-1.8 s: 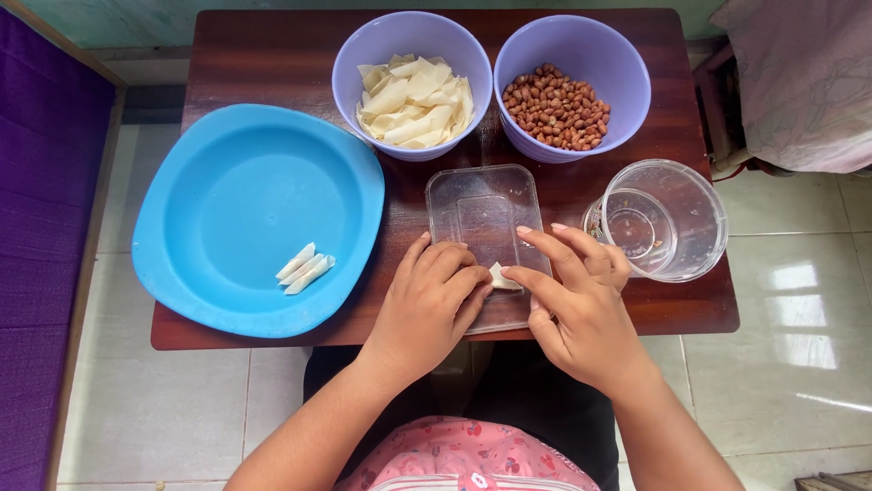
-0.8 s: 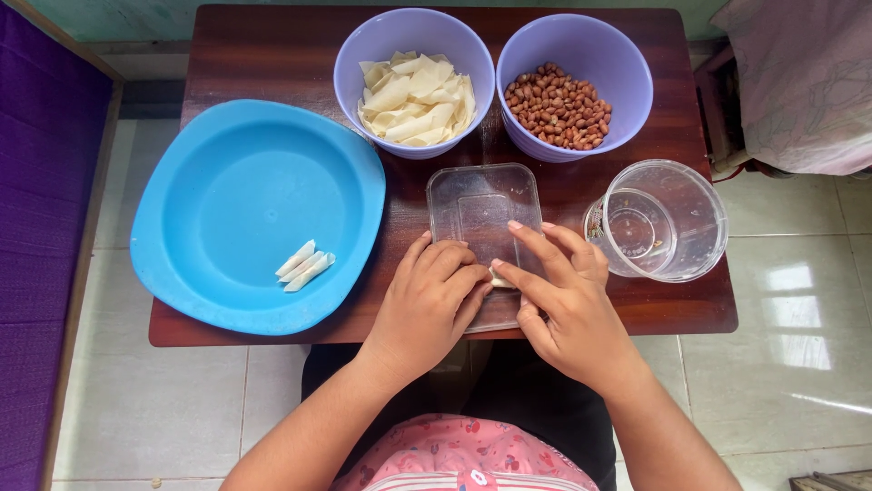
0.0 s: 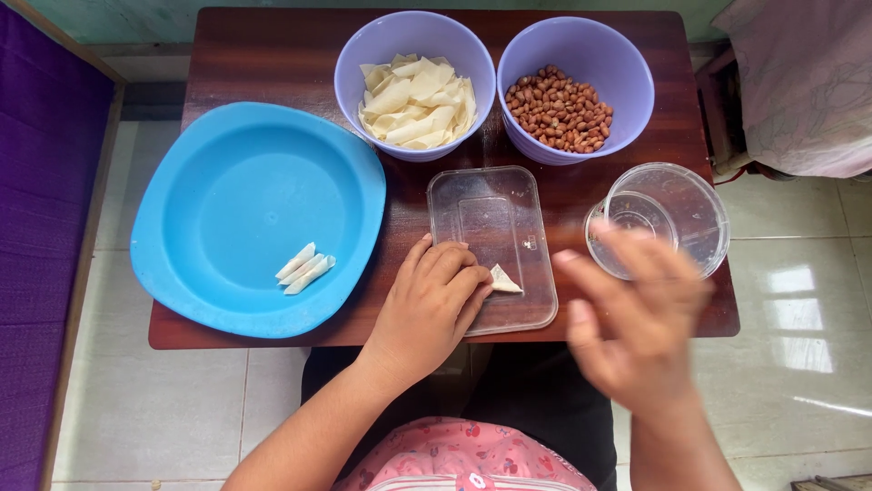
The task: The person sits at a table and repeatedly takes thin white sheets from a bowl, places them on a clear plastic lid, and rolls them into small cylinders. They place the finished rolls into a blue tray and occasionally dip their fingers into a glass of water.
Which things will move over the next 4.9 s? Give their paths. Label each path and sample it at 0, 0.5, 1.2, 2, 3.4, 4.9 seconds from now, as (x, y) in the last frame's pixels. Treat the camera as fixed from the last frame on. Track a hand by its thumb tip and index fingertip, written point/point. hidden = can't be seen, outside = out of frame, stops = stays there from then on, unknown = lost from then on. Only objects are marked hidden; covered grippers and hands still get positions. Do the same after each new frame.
small white pastry wrapper: (501, 281) (503, 282) (497, 287) (485, 286) (482, 281) (483, 275)
left hand: (485, 286)/(481, 273) (485, 287)/(483, 278) (482, 292)/(480, 281) (482, 298)/(474, 290) (480, 292)/(477, 276) (476, 283)/(474, 265)
right hand: (574, 301)/(562, 257) (607, 262)/(623, 264) (518, 298)/(498, 271) (490, 296)/(494, 289) (492, 286)/(493, 279) (490, 282)/(489, 272)

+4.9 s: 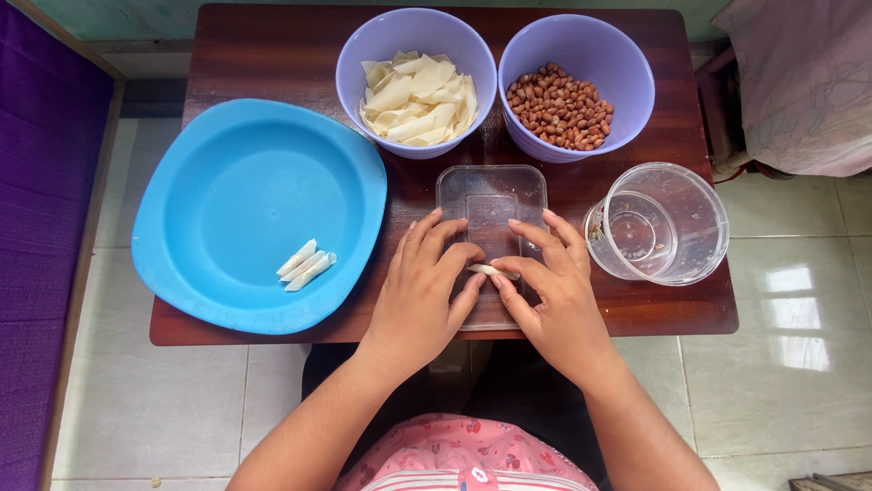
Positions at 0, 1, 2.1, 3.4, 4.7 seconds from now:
small white pastry wrapper: (486, 270) (491, 279) (464, 281) (273, 277) (286, 276)
clear rectangular plastic lid: (490, 247) (492, 248) (475, 265) stops
left hand: (479, 278)/(478, 260) (486, 281)/(480, 276) (460, 289)/(458, 274) (261, 290)/(259, 286) (276, 294)/(269, 282)
right hand: (494, 277)/(493, 267) (489, 287)/(491, 273) (470, 287)/(468, 277) (284, 273)/(285, 268) (297, 271)/(294, 262)

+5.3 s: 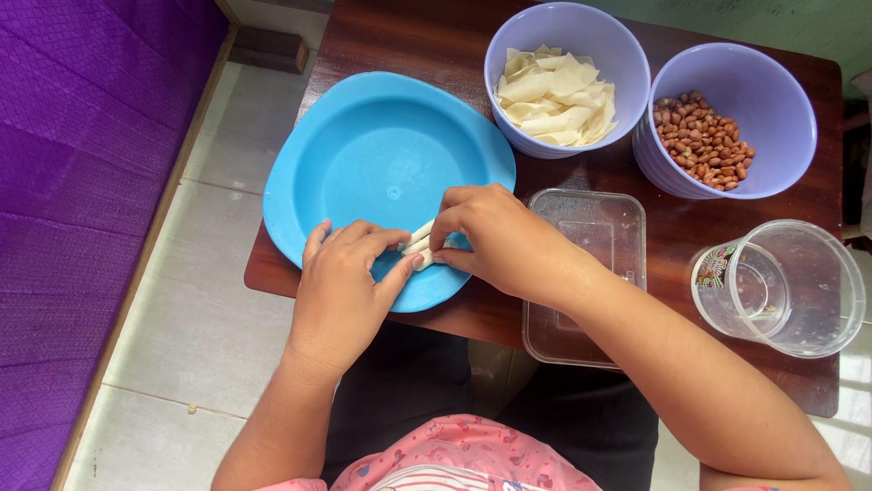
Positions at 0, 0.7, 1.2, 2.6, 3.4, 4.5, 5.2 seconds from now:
small white pastry wrapper: (422, 230) (418, 226) (421, 227) (445, 227) stops
small white pastry wrapper: hidden hidden hidden hidden (563, 103) (626, 282) (623, 288)
left hand: (414, 257)/(407, 241) (400, 232)/(405, 216) (408, 237)/(412, 230) (587, 313)/(595, 268) (553, 100)/(536, 108) (630, 290)/(648, 259) (622, 294)/(638, 277)
right hand: (449, 256)/(441, 252) (452, 259)/(443, 254) (447, 259)/(439, 255) (658, 220)/(667, 188) (587, 109)/(590, 98) (629, 290)/(638, 271) (622, 295)/(639, 264)

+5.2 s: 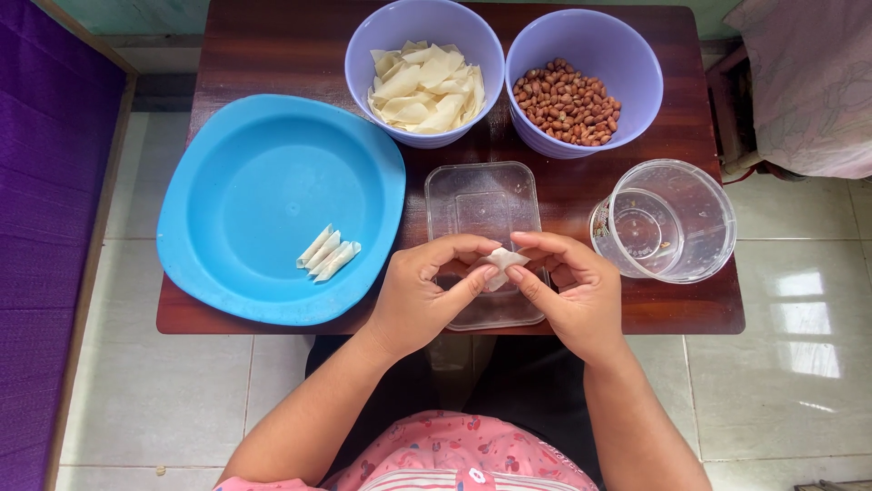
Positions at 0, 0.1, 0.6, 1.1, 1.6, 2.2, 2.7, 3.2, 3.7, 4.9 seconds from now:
small white pastry wrapper: (501, 263) (501, 263) (502, 268) (501, 259) (498, 265) (490, 255) (486, 256) (508, 245) stops
left hand: (493, 271)/(502, 251) (494, 271)/(503, 254) (489, 275)/(492, 273) (496, 280)/(502, 283) (489, 261)/(499, 241) (488, 265)/(492, 253) (484, 283)/(486, 263) (520, 296)/(522, 263) (592, 122)/(576, 117) (579, 94)/(575, 96)
right hand: (505, 270)/(513, 237) (503, 272)/(507, 236) (513, 272)/(515, 268) (509, 277)/(512, 254) (512, 267)/(506, 249) (491, 278)/(485, 251) (492, 278)/(486, 258) (546, 276)/(544, 253) (619, 133)/(615, 133) (609, 125)/(594, 119)

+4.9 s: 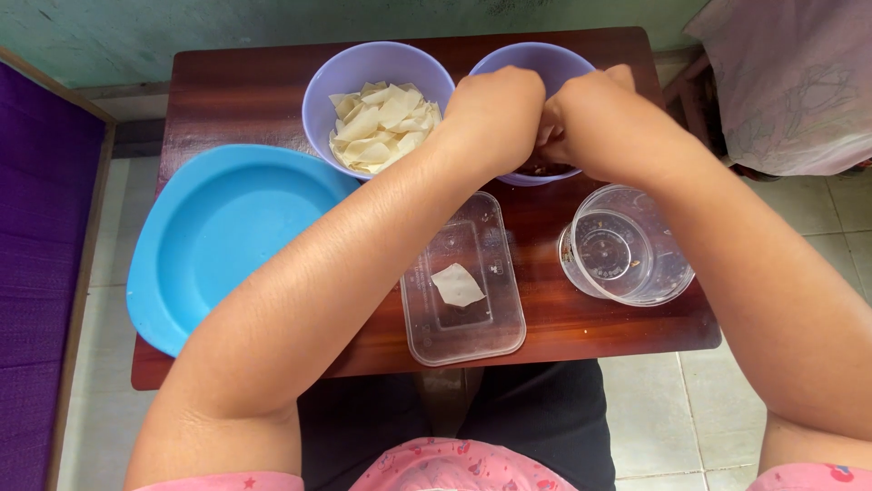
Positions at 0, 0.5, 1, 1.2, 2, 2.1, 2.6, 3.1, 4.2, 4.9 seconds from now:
small white pastry wrapper: (456, 285) (456, 285) (441, 293) (436, 293) (435, 294) (434, 294) (440, 296) (434, 298) (444, 295) (448, 300)
clear rectangular plastic lid: (461, 278) (461, 278) (461, 278) (443, 280) stops
left hand: (525, 126)/(522, 127) (463, 322)/(462, 310) (434, 317)/(436, 310) (434, 317)/(436, 315) (436, 319)/(436, 313) (438, 318)/(436, 309) (442, 313)/(434, 307) (443, 316)/(436, 314) (439, 318)/(435, 306) (436, 314)/(436, 303)
right hand: (554, 156)/(540, 150) (528, 313)/(510, 285) (448, 311)/(452, 308) (445, 311)/(438, 306) (442, 315)/(436, 307) (440, 314)/(436, 308) (444, 320)/(435, 313) (443, 313)/(435, 309) (445, 312)/(451, 305) (446, 310)/(447, 298)

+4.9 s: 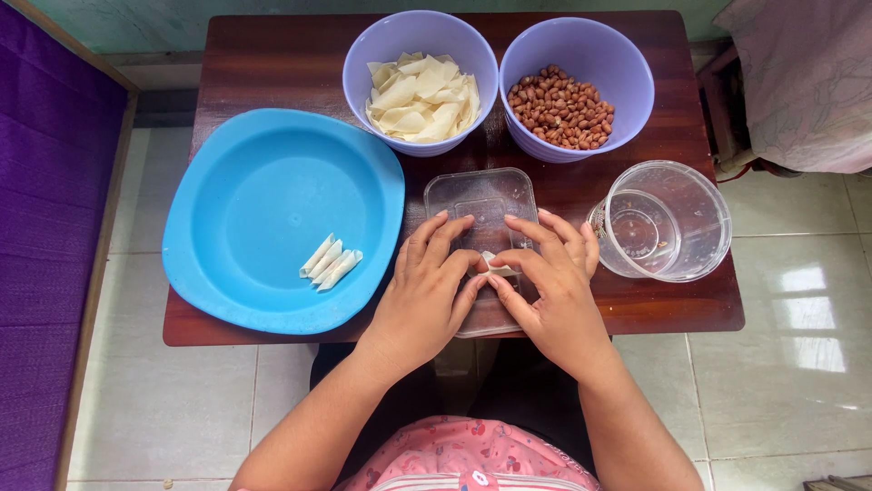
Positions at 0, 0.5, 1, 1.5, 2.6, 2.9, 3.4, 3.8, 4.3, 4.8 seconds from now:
right hand: (491, 278)/(493, 265) (490, 275)/(492, 269) (490, 273)/(490, 266) (489, 272)/(490, 266) (490, 271)/(490, 266) (492, 271)/(486, 260) (628, 264)/(622, 250) (604, 266)/(632, 244) (621, 261)/(646, 273) (519, 280)/(502, 255)

